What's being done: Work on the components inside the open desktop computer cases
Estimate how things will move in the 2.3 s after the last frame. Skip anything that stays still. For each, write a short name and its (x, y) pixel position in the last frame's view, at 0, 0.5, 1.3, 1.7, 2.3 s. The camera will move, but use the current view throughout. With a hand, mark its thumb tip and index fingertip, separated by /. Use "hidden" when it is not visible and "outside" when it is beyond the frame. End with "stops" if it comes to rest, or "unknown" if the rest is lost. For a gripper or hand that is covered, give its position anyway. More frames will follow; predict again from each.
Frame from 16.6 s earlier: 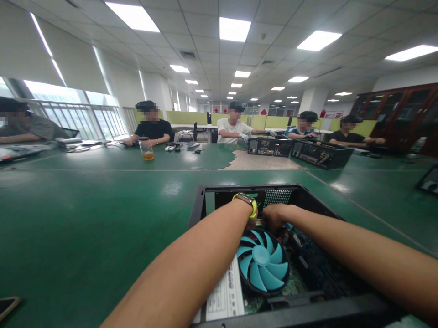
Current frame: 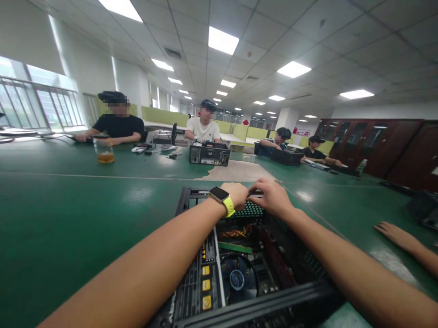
green RAM stick: (254, 193) hidden hidden (240, 210) (240, 193)
left hand: (239, 203)/(239, 199) (227, 245)/(227, 243) (228, 240)/(232, 229) (237, 233)/(236, 220) (242, 209)/(242, 212)
right hand: (246, 199)/(248, 195) (245, 255)/(239, 241) (241, 245)/(235, 238) (243, 221)/(242, 219) (252, 219)/(238, 209)

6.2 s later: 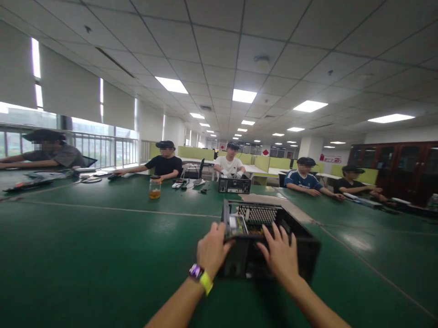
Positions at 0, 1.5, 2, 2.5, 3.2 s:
black computer case with yellow-labelled power supply: (266, 239) (250, 202) stops
right hand: (263, 255)/(264, 236) (369, 269)/(396, 287) (364, 264)/(391, 281) (341, 315)/outside outside

